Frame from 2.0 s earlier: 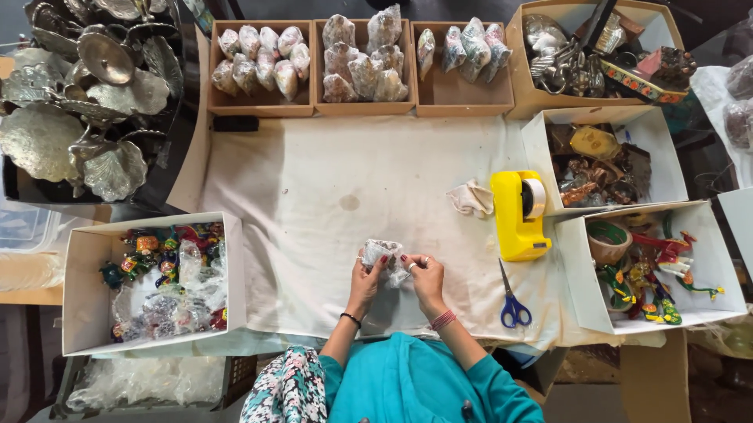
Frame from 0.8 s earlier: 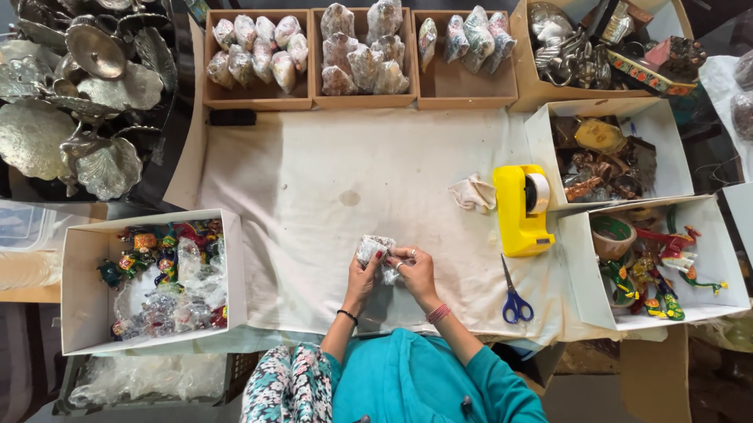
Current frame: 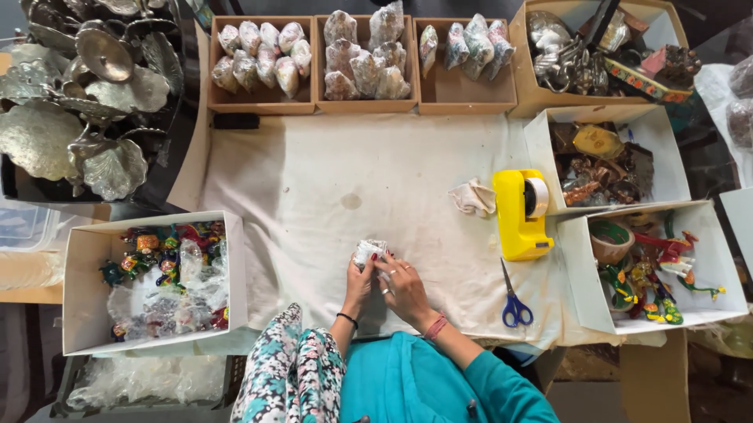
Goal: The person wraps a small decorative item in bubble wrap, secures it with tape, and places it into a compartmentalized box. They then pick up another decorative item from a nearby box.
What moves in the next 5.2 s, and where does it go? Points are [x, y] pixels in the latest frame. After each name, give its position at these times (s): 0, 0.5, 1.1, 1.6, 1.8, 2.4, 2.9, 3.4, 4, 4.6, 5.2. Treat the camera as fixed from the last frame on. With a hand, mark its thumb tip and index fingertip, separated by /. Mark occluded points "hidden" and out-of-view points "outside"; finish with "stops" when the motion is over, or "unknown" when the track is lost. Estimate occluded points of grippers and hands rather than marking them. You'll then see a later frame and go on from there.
bubble-wrapped figurine with square base: [372, 255] [380, 269] [380, 277] [389, 272] [391, 272] [387, 275] [381, 268] [374, 262] [377, 262] [370, 264] [368, 252]
left hand: [372, 256]/[370, 251] [378, 265]/[388, 260] [386, 271]/[388, 263] [391, 275]/[393, 264] [393, 275]/[396, 266] [396, 290]/[384, 263] [382, 275]/[377, 249] [379, 265]/[373, 243] [384, 266]/[375, 245] [376, 264]/[363, 247] [374, 251]/[363, 235]
right hand: [382, 278]/[378, 264] [398, 269]/[390, 256] [400, 283]/[396, 277] [394, 283]/[395, 277] [394, 284]/[400, 274] [400, 279]/[401, 268] [438, 246]/[413, 248] [432, 277]/[420, 271] [388, 281]/[389, 285] [391, 285]/[383, 280] [490, 285]/[486, 279]

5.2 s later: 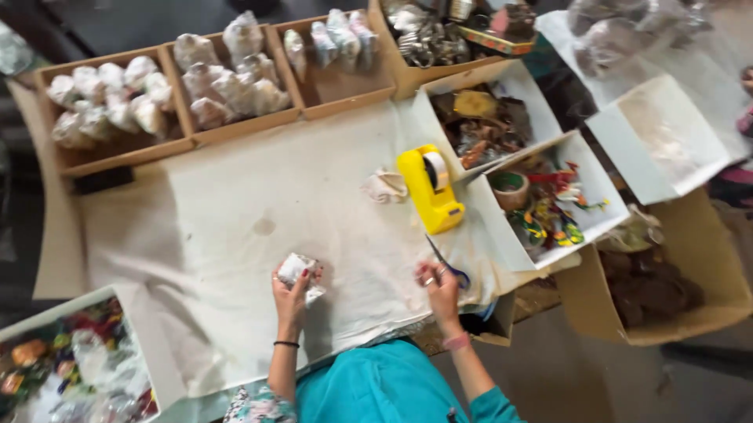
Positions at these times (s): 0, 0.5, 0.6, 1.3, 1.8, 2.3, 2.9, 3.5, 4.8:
left hand: [306, 271]/[290, 258] [312, 260]/[299, 247] stops
right hand: [424, 267]/[419, 262] [470, 208]/[469, 204] [466, 201]/[463, 201] [469, 214]/[466, 214] [467, 227]/[466, 227] [462, 226]/[464, 227] [460, 220]/[462, 221] stops

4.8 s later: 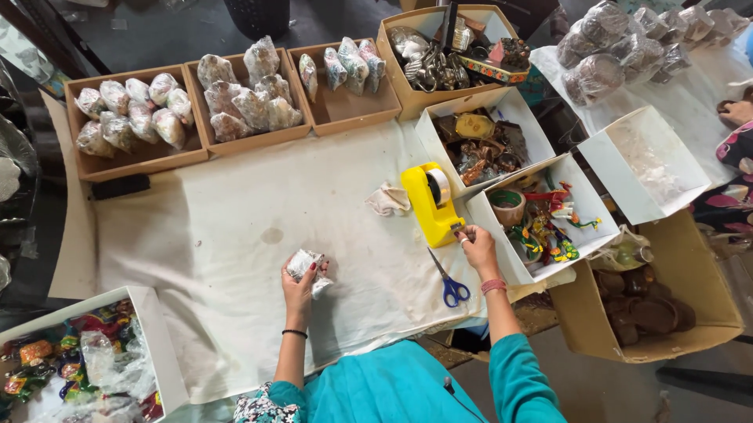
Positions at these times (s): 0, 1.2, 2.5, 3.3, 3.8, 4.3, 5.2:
left hand: [312, 266]/[297, 254] [311, 266]/[297, 255] [313, 270]/[295, 256] [298, 265]/[296, 255] [299, 270]/[307, 261] [292, 272]/[302, 265] [293, 271]/[294, 264]
right hand: [458, 231]/[461, 234] [456, 234]/[454, 240] [314, 266]/[317, 270] [307, 270]/[328, 258] [313, 282]/[310, 266] [318, 272]/[313, 268] [313, 274]/[313, 272]

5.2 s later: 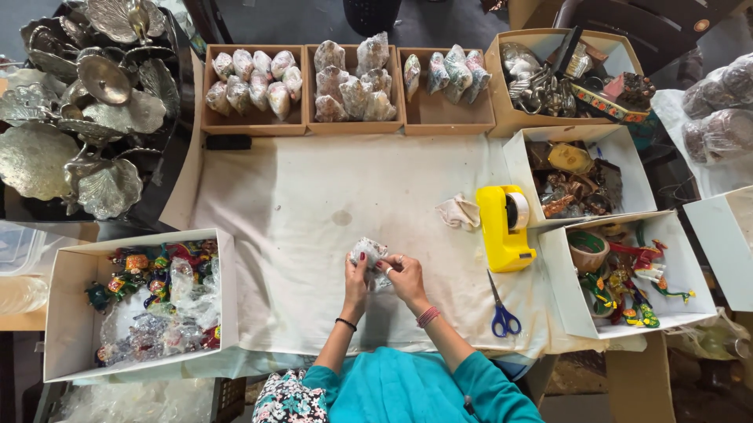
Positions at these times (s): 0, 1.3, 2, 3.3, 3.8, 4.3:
bubble-wrapped figurine with square base: [369, 258] [389, 251] [389, 205] [387, 185] [388, 199] [403, 195]
left hand: [362, 255]/[363, 250] [386, 259]/[389, 256] [344, 195]/[380, 200] [334, 374]/[294, 315] unknown
right hand: [379, 263]/[379, 262] [397, 251]/[384, 246] [407, 203]/[401, 196] [396, 214]/[392, 200] [413, 196]/[371, 201] [390, 217]/[388, 201]

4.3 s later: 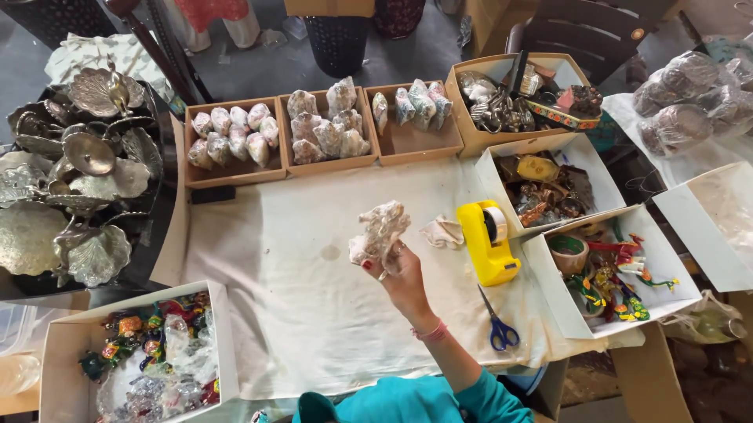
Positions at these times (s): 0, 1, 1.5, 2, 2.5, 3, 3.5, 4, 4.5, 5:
bubble-wrapped figurine with square base: [379, 236] [359, 251] [364, 256] [366, 142] [333, 123] [333, 130] [334, 129] [337, 128] [328, 118] [339, 215]
right hand: [369, 260]/[366, 243] [356, 270]/[372, 247] [369, 242]/[369, 220] [372, 135]/[368, 127] [334, 110]/[324, 103] [340, 119]/[328, 112] [339, 121]/[329, 112] [337, 119]/[328, 111] [330, 114]/[323, 104] [336, 204]/[327, 195]

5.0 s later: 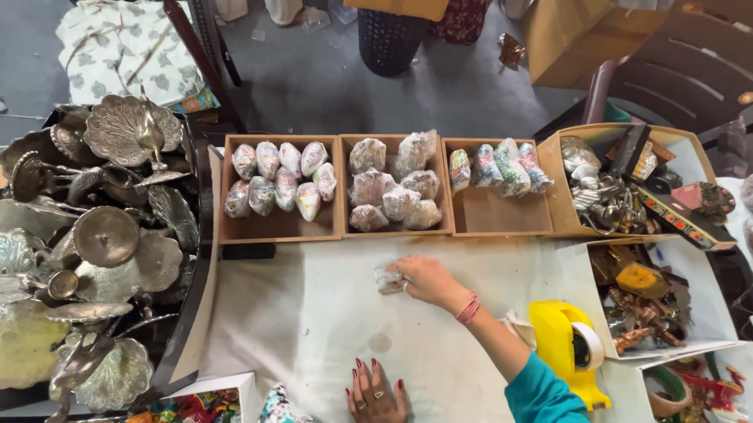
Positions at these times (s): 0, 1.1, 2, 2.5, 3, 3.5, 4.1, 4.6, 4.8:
bubble-wrapped figurine with square base: [391, 280] [392, 276] [392, 276] [392, 276] [390, 278] [405, 194] [404, 202] [401, 207] [398, 206]
bubble-wrapped figurine: [400, 203] [422, 143] [398, 157] stops
right hand: [399, 284]/[389, 269] [437, 151]/[439, 128] [407, 164]/[400, 147] [404, 171]/[396, 151] [397, 294]/[387, 265] [423, 193]/[413, 180] [423, 196]/[411, 190] [418, 202]/[410, 198] [414, 203]/[408, 194]

